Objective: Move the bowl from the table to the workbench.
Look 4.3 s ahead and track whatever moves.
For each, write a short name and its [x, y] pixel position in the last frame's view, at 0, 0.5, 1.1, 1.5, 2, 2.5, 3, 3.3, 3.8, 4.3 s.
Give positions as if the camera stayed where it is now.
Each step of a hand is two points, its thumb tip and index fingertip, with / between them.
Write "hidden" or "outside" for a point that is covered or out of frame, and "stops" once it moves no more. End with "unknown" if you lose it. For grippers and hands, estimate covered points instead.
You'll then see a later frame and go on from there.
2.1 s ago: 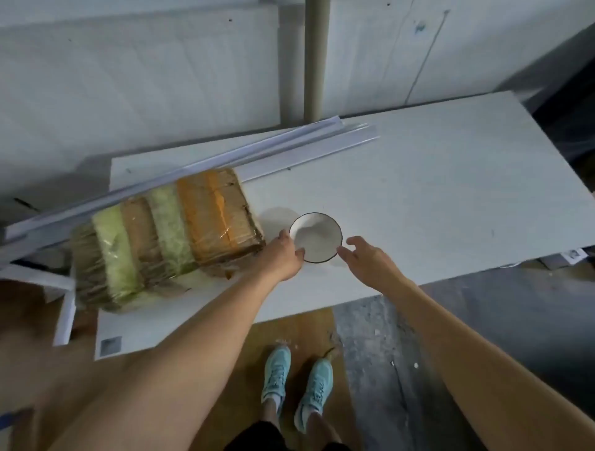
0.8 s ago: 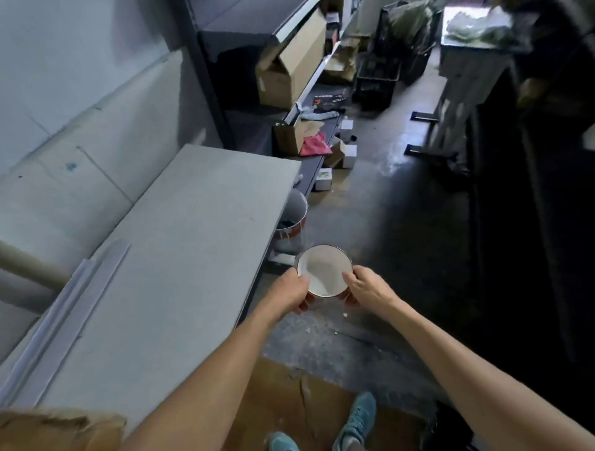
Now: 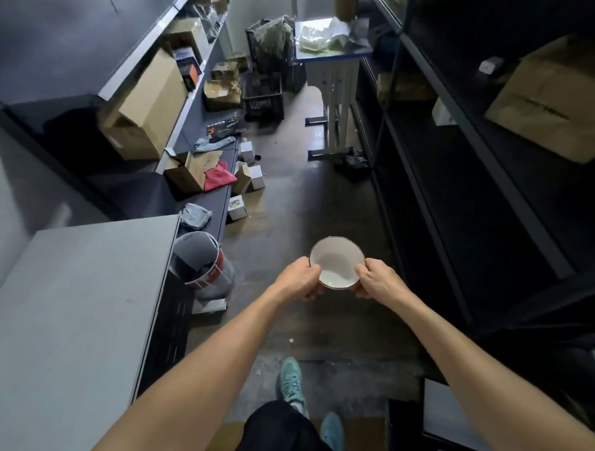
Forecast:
white bowl with brown rim: [337, 262] [304, 212] [288, 160] [303, 134] [302, 107] [291, 85] [286, 65] [283, 55] [270, 43] [266, 31]
left hand: [314, 270]/[320, 278] [285, 216]/[289, 222] [272, 164]/[275, 170] [288, 138]/[292, 143] [289, 109]/[292, 115] [279, 87]/[283, 93] [276, 68]/[278, 72] [275, 58]/[277, 63] [261, 45]/[263, 50] [257, 32]/[260, 37]
right hand: [360, 265]/[355, 276] [323, 212]/[320, 222] [304, 162]/[301, 171] [318, 135]/[314, 143] [315, 106]/[312, 114] [301, 82]/[299, 89] [295, 61]/[296, 72] [294, 53]/[292, 58] [279, 41]/[276, 47] [275, 30]/[273, 35]

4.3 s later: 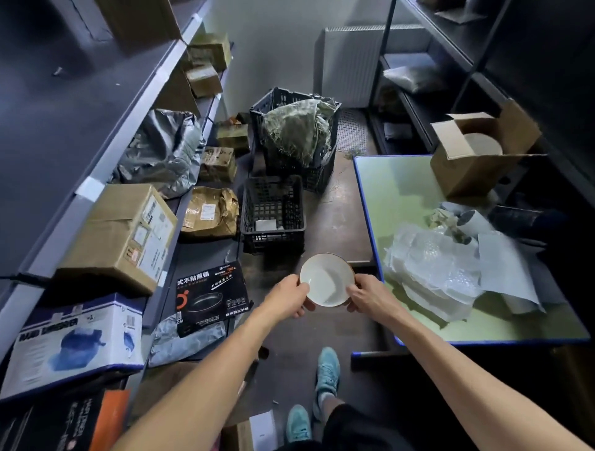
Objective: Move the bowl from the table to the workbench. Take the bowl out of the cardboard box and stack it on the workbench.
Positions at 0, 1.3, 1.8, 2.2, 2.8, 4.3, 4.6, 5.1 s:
white bowl with brown rim: [327, 280] [377, 176] [382, 175] [397, 182] stops
left hand: [303, 286]/[307, 290] [359, 172]/[361, 180] [367, 167]/[365, 177] [383, 171]/[381, 178] [390, 170]/[386, 176] [434, 152]/[440, 158] [460, 125]/[453, 130] [478, 120]/[475, 125]
right hand: [353, 290]/[343, 291] [391, 181]/[385, 187] [391, 184]/[387, 187] [404, 191]/[400, 197] [404, 190]/[402, 197] [430, 175]/[438, 181] [463, 140]/[466, 145] [488, 141]/[486, 146]

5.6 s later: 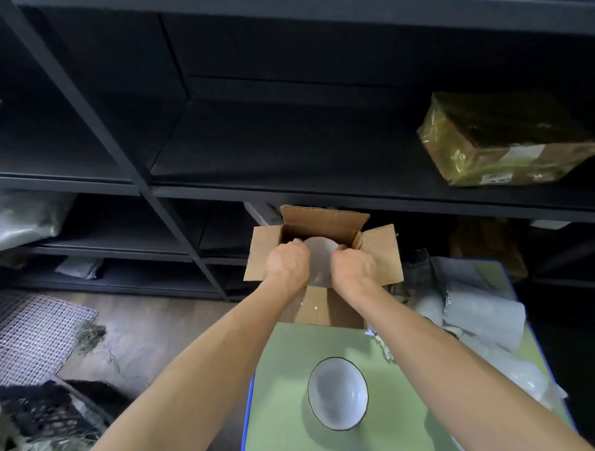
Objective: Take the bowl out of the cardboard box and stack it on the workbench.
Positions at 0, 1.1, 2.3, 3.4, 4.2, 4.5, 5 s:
white bowl with red rim: [320, 260] [336, 275] [338, 386] [339, 400] stops
white bowl with dark rim: hidden hidden [320, 270] [320, 270] [314, 263] [314, 262] [320, 252]
left hand: [294, 259]/[294, 241] [305, 270]/[305, 263] [309, 392]/[304, 377] [292, 291]/[280, 268] [305, 271]/[285, 260] [306, 272]/[285, 256] [299, 255]/[288, 251]
right hand: [348, 255]/[349, 252] [374, 283]/[366, 261] [373, 397]/[368, 372] [354, 302]/[344, 290] [342, 270]/[343, 245] [344, 260]/[342, 231] [356, 247]/[353, 231]

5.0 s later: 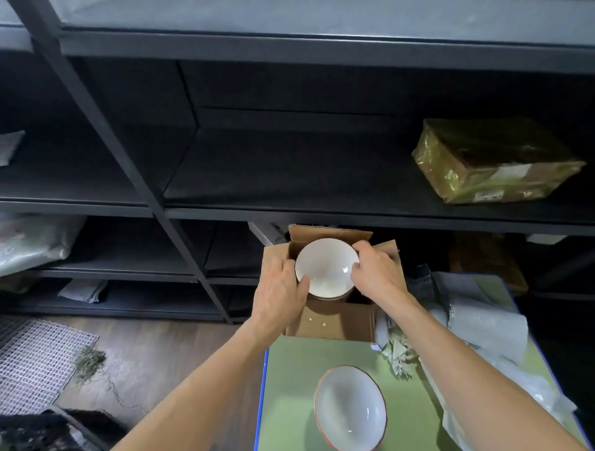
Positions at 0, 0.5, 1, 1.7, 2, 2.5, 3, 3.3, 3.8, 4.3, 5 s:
white bowl with dark rim: [327, 268] [340, 288] [358, 377] [353, 408] stops
white bowl with dark rim: hidden hidden [325, 287] [325, 287] [325, 287] [325, 287] [321, 283] [319, 283] [319, 281] [329, 267] [361, 356]
left hand: [307, 271]/[296, 267] [311, 285]/[304, 279] [324, 371]/[317, 365] [324, 402]/[313, 392] [325, 384]/[314, 371] [308, 309]/[293, 290] [316, 292]/[294, 276] [316, 291]/[293, 268] [317, 292]/[292, 267] [315, 268]/[306, 257] [330, 365]/[334, 347]
right hand: [361, 262]/[358, 247] [380, 283]/[369, 264] [401, 373]/[391, 352] [389, 409]/[386, 390] [384, 394]/[384, 371] [355, 309]/[351, 295] [338, 288]/[343, 285] [341, 286]/[348, 271] [340, 279]/[348, 253] [367, 269]/[362, 251] [404, 360]/[392, 335]

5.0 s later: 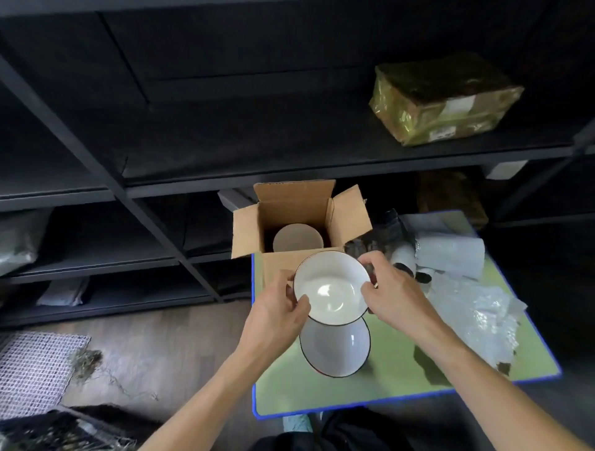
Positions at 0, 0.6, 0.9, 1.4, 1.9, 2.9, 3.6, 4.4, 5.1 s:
white bowl with dark rim: [332, 287] [338, 332] [336, 335] [336, 336] [336, 336] [336, 336] [336, 336] [336, 336] hidden
white bowl with dark rim: [297, 239] [297, 239] [297, 239] [297, 239] [297, 239] [291, 242] [293, 226] [325, 269] [341, 332]
left hand: [304, 299]/[306, 283] [306, 336]/[306, 324] [306, 337]/[304, 323] [300, 308]/[300, 303] [271, 238]/[269, 231] [274, 239]/[251, 222] [271, 240]/[256, 221] [292, 275]/[292, 262] [307, 336]/[305, 319]
right hand: [371, 284]/[358, 265] [375, 330]/[366, 309] [373, 333]/[365, 311] [366, 316]/[360, 295] [339, 250]/[328, 241] [314, 243]/[316, 225] [317, 220]/[321, 202] [368, 267]/[352, 247] [378, 334]/[365, 307]

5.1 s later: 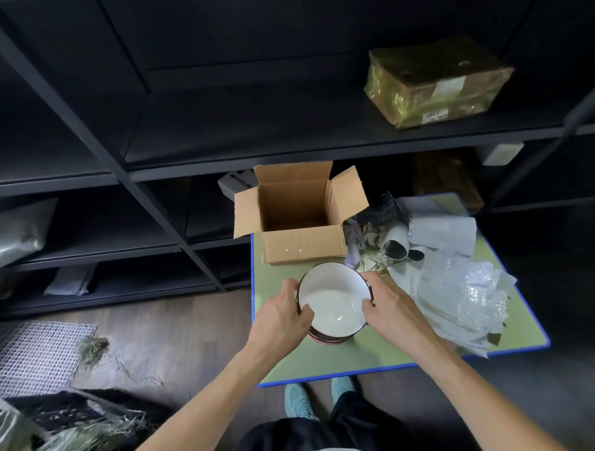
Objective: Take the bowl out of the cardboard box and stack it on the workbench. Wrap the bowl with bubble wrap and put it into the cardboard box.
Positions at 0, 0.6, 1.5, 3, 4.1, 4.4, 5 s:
white bowl with dark rim: [335, 299] [332, 300] [334, 297] [334, 297] [334, 297] [338, 302] [385, 254]
bubble wrap sheet: [463, 290] [463, 290] [463, 290] [460, 282] [388, 257] [391, 260] [414, 234]
left hand: [302, 302]/[300, 288] [300, 287]/[295, 281] [413, 280]/[410, 263] [441, 269]/[422, 242] [317, 269]/[318, 259] [317, 262]/[320, 258] [351, 227]/[352, 229]
right hand: [370, 300]/[358, 277] [360, 294]/[357, 273] [451, 296]/[454, 281] [511, 273]/[510, 276] [411, 248]/[411, 236] [412, 260]/[412, 254] [414, 250]/[410, 252]

